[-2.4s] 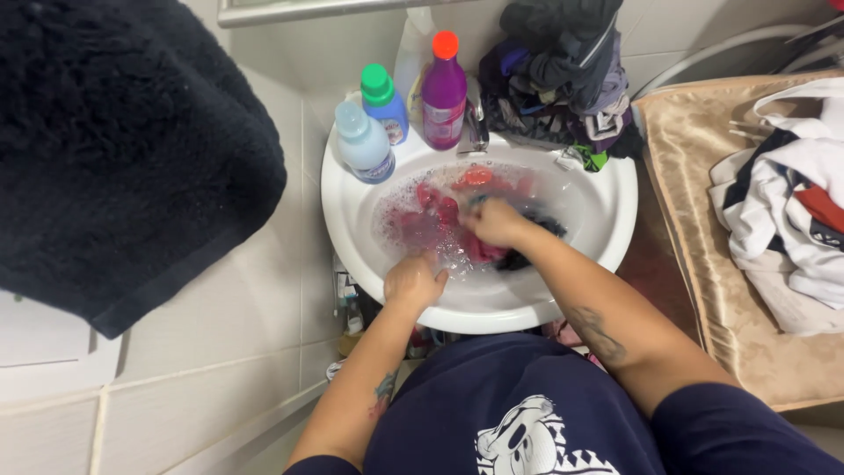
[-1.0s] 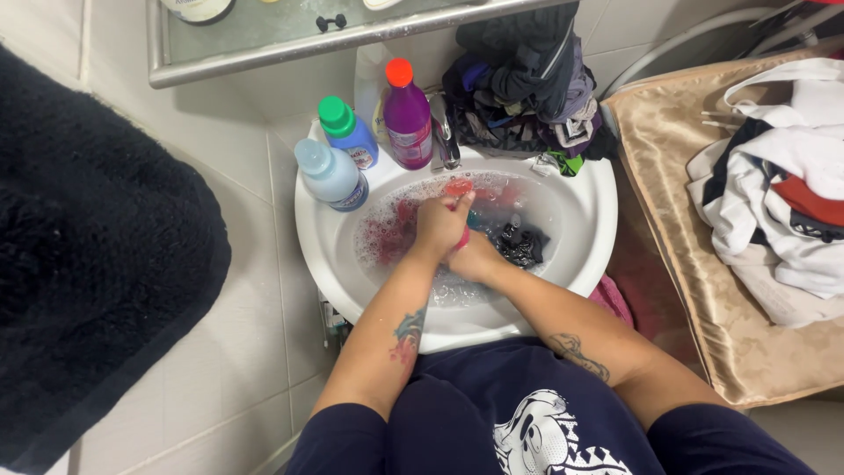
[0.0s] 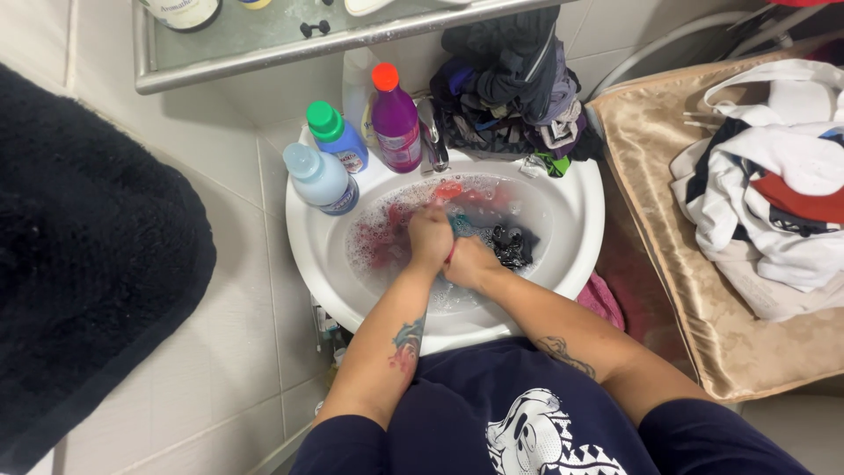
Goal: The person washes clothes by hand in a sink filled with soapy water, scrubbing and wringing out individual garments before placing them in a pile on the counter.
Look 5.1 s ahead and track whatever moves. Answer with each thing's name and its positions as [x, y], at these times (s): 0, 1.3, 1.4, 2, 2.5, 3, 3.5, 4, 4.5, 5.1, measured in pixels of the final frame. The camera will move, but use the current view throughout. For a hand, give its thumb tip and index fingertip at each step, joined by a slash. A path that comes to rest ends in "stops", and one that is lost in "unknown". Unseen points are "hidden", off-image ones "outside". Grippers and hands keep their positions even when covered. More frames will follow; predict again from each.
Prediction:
pink garment: [448, 257] [563, 162] [562, 162] [573, 170] stops
teal garment: [463, 226] [463, 226] [463, 226] [447, 248] [400, 251] [427, 251] [414, 236] [430, 238] [435, 257] [403, 182]
black garment: [510, 245] [510, 245] [510, 245] [510, 245] [460, 240] [456, 237] [453, 248] stops
left hand: [438, 202]/[443, 208] [418, 287]/[411, 287] [417, 289]/[412, 289] [414, 285]/[405, 295] [417, 277]/[410, 284] [413, 273]/[405, 286] [405, 230]/[417, 230] [436, 202]/[456, 200] [425, 273]/[417, 248] [408, 216]/[411, 210]
right hand: [444, 262]/[448, 259] [547, 185]/[595, 147] [545, 184]/[573, 144] [462, 267]/[461, 260] [442, 209]/[457, 200] [460, 266]/[463, 259] [418, 198]/[437, 199] [421, 244]/[433, 238] [463, 249]/[474, 245] [411, 146]/[405, 169]

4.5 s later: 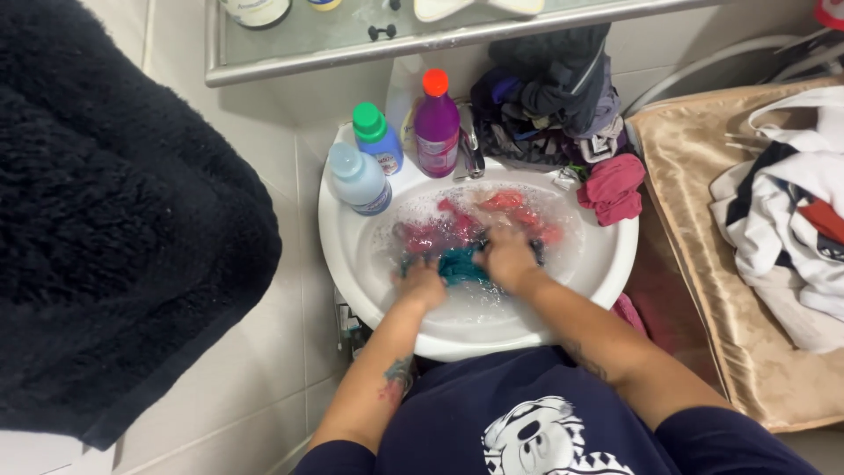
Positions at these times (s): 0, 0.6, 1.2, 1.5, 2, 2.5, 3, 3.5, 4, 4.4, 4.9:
teal garment: [458, 265] [442, 194] [455, 227] [474, 258] [463, 265] [464, 199] [461, 249] [459, 250] [447, 249] [461, 268] [455, 261]
left hand: [441, 280]/[433, 255] [427, 223]/[430, 218] [444, 228]/[464, 230] [444, 259]/[438, 252] [468, 288]/[449, 243] [446, 215]/[441, 204] [477, 227]/[478, 230] [444, 201]/[456, 216] [442, 205]/[434, 214] [481, 230]/[468, 252] [430, 212]/[451, 232]
right hand: [480, 259]/[490, 255] [449, 157]/[440, 179] [446, 224]/[453, 227] [490, 203]/[496, 208] [457, 246]/[463, 246] [514, 158]/[511, 164] [441, 270]/[446, 240] [444, 273]/[454, 250] [458, 238]/[447, 230] [436, 285]/[436, 278] [457, 276]/[458, 272]

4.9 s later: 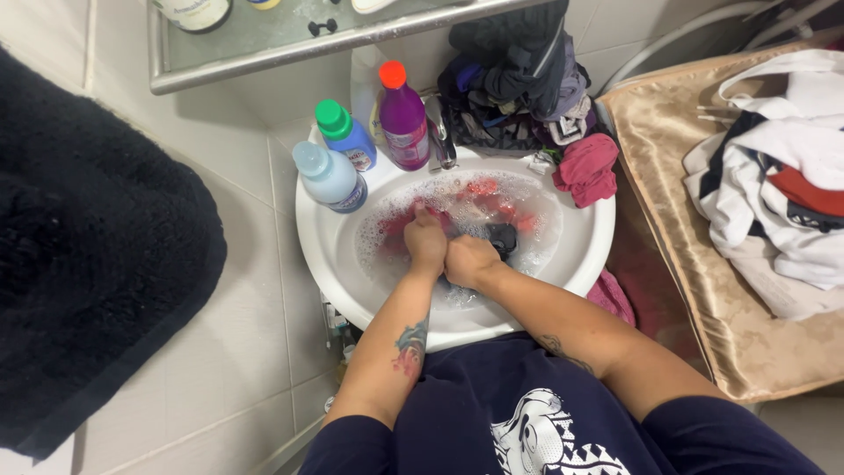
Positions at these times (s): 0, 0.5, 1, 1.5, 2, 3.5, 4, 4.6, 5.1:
teal garment: [446, 251] [451, 262] [586, 124] [579, 136] [586, 149] stops
black garment: [500, 239] [500, 239] [500, 239] [500, 239] [457, 260] [453, 224] [454, 247] [454, 250] [449, 235]
left hand: [420, 203]/[442, 223] [415, 214]/[438, 218] [427, 290]/[422, 289] [427, 286]/[419, 289] [428, 291]/[420, 299] [408, 244]/[390, 227] [396, 264]/[396, 244] [399, 262]/[403, 252] [471, 264]/[451, 226]
right hand: [449, 266]/[450, 262] [450, 273]/[445, 229] [567, 146]/[597, 105] [556, 158]/[597, 106] [465, 282]/[452, 269] [511, 220]/[513, 203] [523, 234]/[513, 211] [517, 237]/[500, 231] [458, 197]/[446, 192]

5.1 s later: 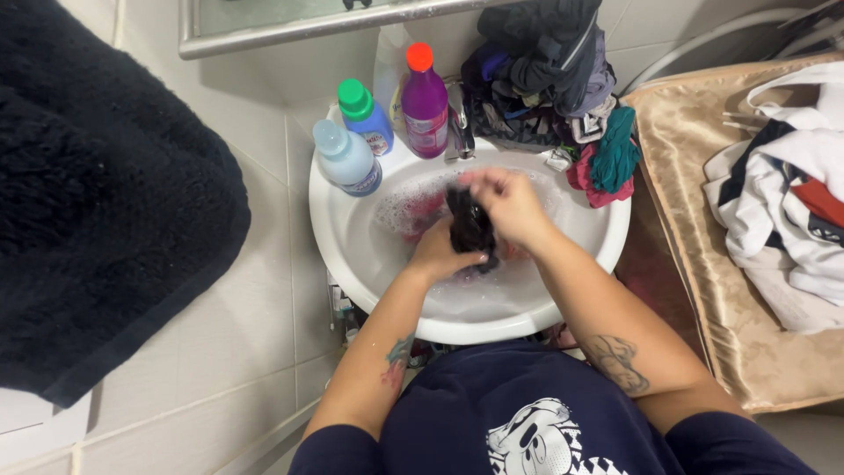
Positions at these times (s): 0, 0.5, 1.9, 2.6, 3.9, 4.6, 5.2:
black garment: [471, 227] [464, 206] [462, 252] [450, 215] [462, 228] [455, 231] [462, 247]
left hand: [481, 259]/[463, 220] [482, 206]/[464, 188] [435, 248]/[434, 242] [443, 206]/[463, 206] [471, 203]/[467, 188] [439, 187]/[448, 202] [476, 190]/[473, 212]
right hand: [475, 190]/[463, 184] [514, 176]/[481, 197] [471, 225]/[475, 226] [447, 210]/[454, 201] [480, 215]/[444, 225] [444, 248]/[453, 227] [441, 260]/[440, 256]

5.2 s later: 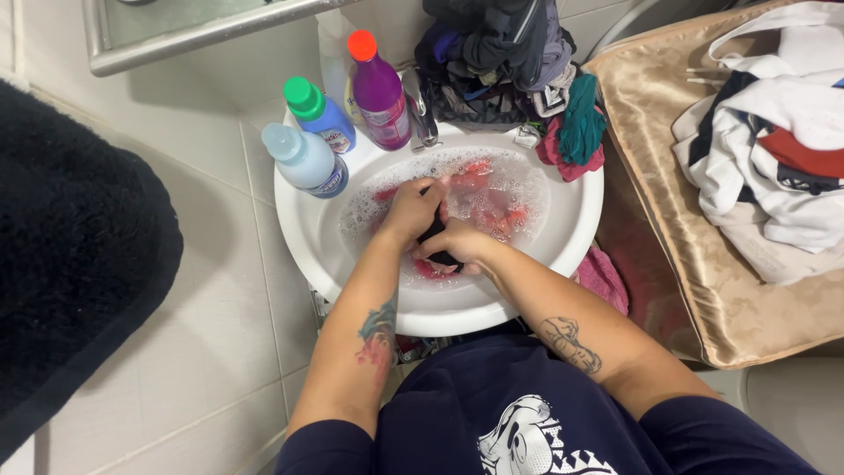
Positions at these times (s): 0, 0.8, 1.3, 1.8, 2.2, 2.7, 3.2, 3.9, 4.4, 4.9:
black garment: [437, 240] [447, 231] [579, 74] [554, 91] [568, 100] stops
orange garment: [480, 178] [480, 178] [480, 178] [480, 178] [480, 178] [480, 178] [465, 193] [446, 212] [409, 191] [455, 217]
dark red garment: [425, 265] [425, 265] [425, 265] [425, 265] [425, 265] [390, 215] [393, 221] [404, 187] stops
left hand: [447, 179]/[446, 201] [421, 187]/[416, 187] [402, 275]/[396, 272] [403, 275]/[390, 280] [405, 274]/[395, 284] [413, 273]/[401, 283] [413, 273]/[402, 285] [418, 233]/[417, 231] [418, 170]/[435, 161] [420, 209]/[421, 213]
right hand: [419, 254]/[419, 250] [437, 243]/[446, 214] [548, 99]/[611, 39] [522, 121]/[583, 51] [441, 236]/[414, 213] [394, 187]/[404, 179] [394, 223]/[385, 207] [434, 186]/[436, 199] [401, 217]/[403, 199] [480, 181]/[487, 177]

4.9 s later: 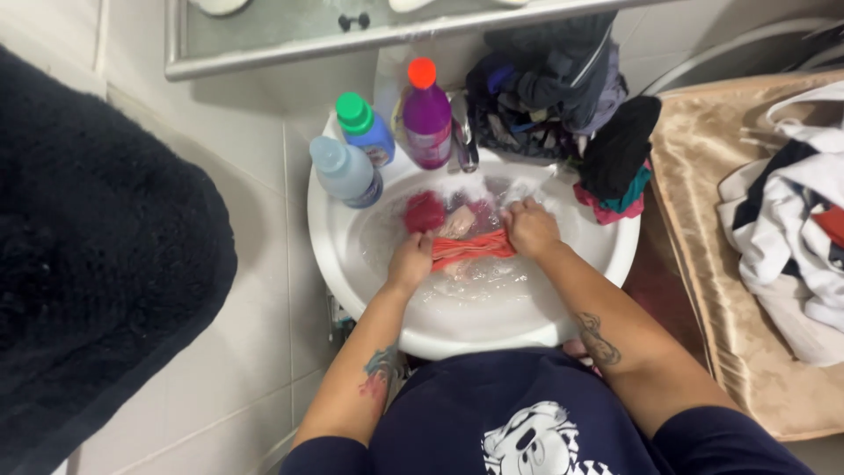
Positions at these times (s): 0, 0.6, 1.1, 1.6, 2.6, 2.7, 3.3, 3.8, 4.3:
orange garment: [471, 247] [458, 234] [457, 246] [459, 268] [471, 254] [456, 264] [461, 200] [447, 256] [446, 236]
left hand: [437, 235]/[435, 238] [475, 259]/[465, 250] [393, 236]/[393, 240] [430, 264]/[424, 255] [451, 247]/[452, 255] [445, 264]/[437, 260] [451, 229]/[439, 204] [462, 230]/[463, 227] [440, 198]/[447, 220]
right hand: [499, 214]/[506, 211] [449, 211]/[461, 222] [515, 195]/[519, 193] [461, 253]/[466, 251] [487, 214]/[497, 218] [472, 248]/[480, 238] [510, 164]/[499, 168] [430, 265]/[427, 261] [453, 262]/[453, 246]

